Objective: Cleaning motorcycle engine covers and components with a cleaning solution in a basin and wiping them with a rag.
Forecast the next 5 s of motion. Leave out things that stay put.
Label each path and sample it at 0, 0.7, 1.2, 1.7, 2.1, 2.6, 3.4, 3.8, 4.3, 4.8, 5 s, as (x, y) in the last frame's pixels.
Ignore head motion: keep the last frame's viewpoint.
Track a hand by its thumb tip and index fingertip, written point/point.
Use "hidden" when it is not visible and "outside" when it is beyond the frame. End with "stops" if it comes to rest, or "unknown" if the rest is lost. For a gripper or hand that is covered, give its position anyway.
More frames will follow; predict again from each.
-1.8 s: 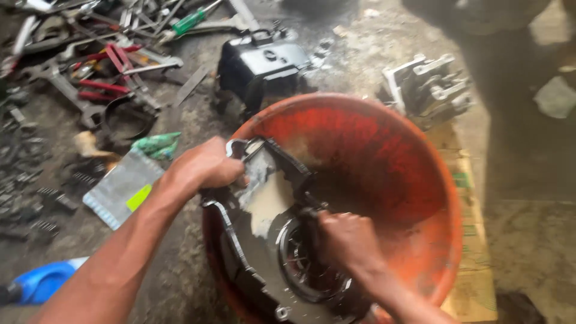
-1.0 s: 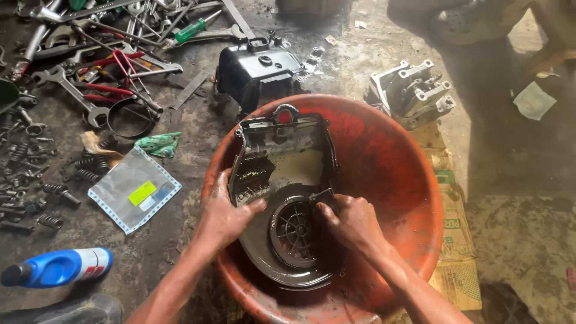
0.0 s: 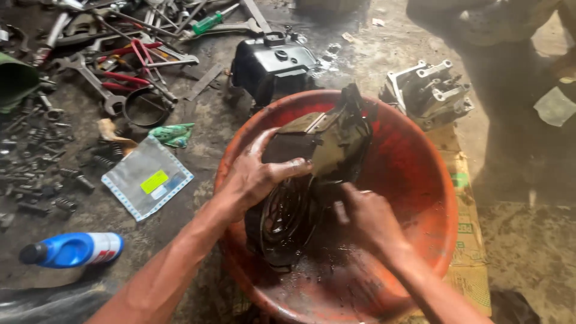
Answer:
black engine fan cover: (304, 180) (308, 183) (306, 187) (308, 186) (303, 190) (297, 178) (292, 156) (298, 181) (292, 180) stops
small cleaning brush: (331, 192) (307, 225) (319, 207) (337, 185) (351, 167) (355, 183) (342, 222) (303, 210) (312, 202) (327, 192) (336, 204)
left hand: (304, 171)/(273, 131) (308, 165)/(272, 142) (307, 165)/(276, 143) (310, 173)/(291, 147) (298, 160)/(284, 157) (270, 195)/(254, 149) (290, 159)/(250, 89) (312, 155)/(290, 113) (291, 158)/(282, 111) (281, 157)/(276, 112) (275, 150)/(274, 113)
right hand: (341, 202)/(343, 188) (329, 240)/(315, 210) (318, 226)/(323, 218) (328, 209)/(326, 192) (351, 182)/(359, 174) (353, 182)/(360, 178) (348, 234)/(355, 229) (298, 220)/(290, 207) (304, 214)/(297, 204) (335, 218)/(327, 193) (345, 230)/(337, 202)

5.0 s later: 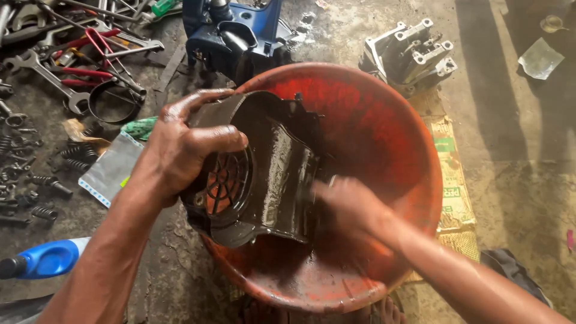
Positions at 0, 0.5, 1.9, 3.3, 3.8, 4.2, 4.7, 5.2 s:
black engine fan cover: (255, 169) (254, 176) (245, 175) (280, 210) (255, 213) stops
small cleaning brush: (317, 187) (317, 174) (316, 192) (353, 195) (334, 192) (331, 205) (334, 203) (326, 214)
left hand: (233, 143)/(233, 102) (231, 147)/(230, 110) (207, 151)/(205, 108) (258, 282)/(298, 262) (213, 300)/(261, 289) (217, 301)/(266, 287) (220, 299)/(265, 287) (219, 296)/(263, 284)
right hand: (329, 212)/(317, 185) (317, 191)/(315, 175) (319, 199)/(323, 195) (357, 202)/(361, 199) (342, 196)/(341, 193) (329, 209)/(346, 225) (338, 206)/(346, 217) (322, 222)/(338, 230)

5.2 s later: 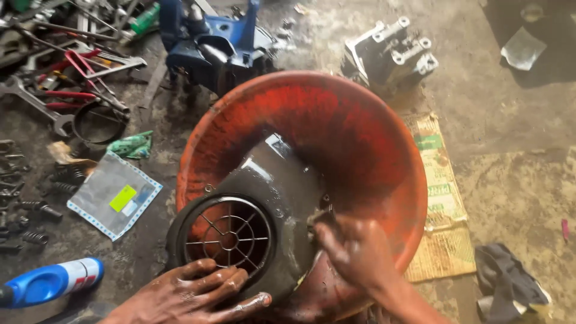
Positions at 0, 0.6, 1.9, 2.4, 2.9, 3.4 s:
black engine fan cover: (250, 223) (254, 214) (252, 161) (217, 147) (196, 149) (286, 228)
small cleaning brush: (322, 221) (340, 178) (365, 145) (328, 210) stops
left hand: (219, 307)/(262, 294) (222, 302)/(268, 283) (178, 230)/(214, 115) (150, 212)/(158, 85) (124, 246)/(116, 105) (228, 269)/(258, 233)
right hand: (319, 229)/(336, 236) (340, 185)/(350, 195) (359, 150)/(355, 150) (351, 201)/(345, 199) (394, 197)/(398, 190) (403, 191)/(408, 184)

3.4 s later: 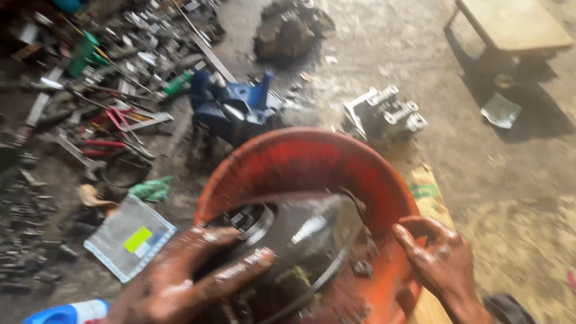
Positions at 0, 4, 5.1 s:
black engine fan cover: (284, 257) (236, 98) (236, 98)
blue engine cover: (232, 106) hidden (211, 183)
red plastic basin: (308, 234) (308, 234) (335, 244)
left hand: (230, 295)/(258, 260) (263, 172)/(251, 166) (118, 144)/(153, 137)

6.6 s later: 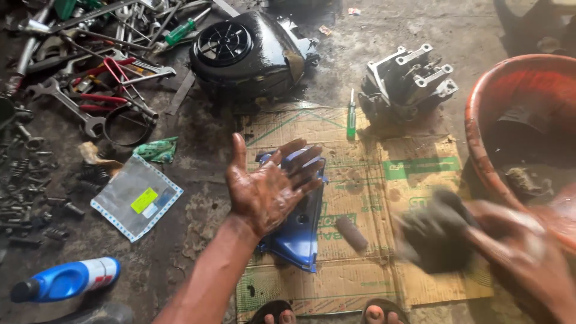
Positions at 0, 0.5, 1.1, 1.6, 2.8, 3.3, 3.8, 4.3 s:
dark grey rag: (436, 234) (271, 184) (273, 186) (284, 208) (302, 184) (324, 163) (327, 162) (327, 158)
left hand: (233, 133)/(303, 140) (248, 130)/(311, 117) (240, 129)/(303, 119) (226, 129)/(285, 105) (222, 143)/(280, 111) (213, 149)/(283, 116) (233, 138)/(293, 107) (292, 150)/(311, 116)
right hand: (467, 235)/(466, 214) (272, 216)/(264, 170) (287, 201)/(283, 164) (303, 192)/(314, 161) (312, 168)/(327, 147) (326, 151)/(325, 142) (320, 160)/(317, 162) (324, 150)/(338, 129)

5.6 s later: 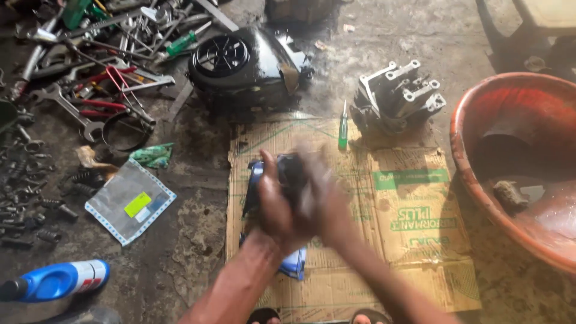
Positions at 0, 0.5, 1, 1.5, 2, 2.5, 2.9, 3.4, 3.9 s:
dark grey rag: (293, 180) (333, 151) (346, 147) (337, 161) (318, 190) (318, 184) (353, 186) (298, 197) (302, 171)
left hand: (258, 153)/(315, 152) (332, 185)/(340, 140) (366, 242)/(361, 145) (330, 218)/(340, 174) (335, 239)/(340, 180) (306, 238)/(309, 207) (301, 192)/(321, 170) (307, 175)/(304, 109) (314, 160)/(293, 112)
right hand: (303, 177)/(302, 141) (342, 132)/(328, 134) (342, 162)/(361, 127) (328, 174)/(337, 146) (316, 202)/(303, 169) (311, 194)/(299, 163) (346, 175)/(328, 187) (298, 207)/(286, 181) (309, 166)/(307, 157)

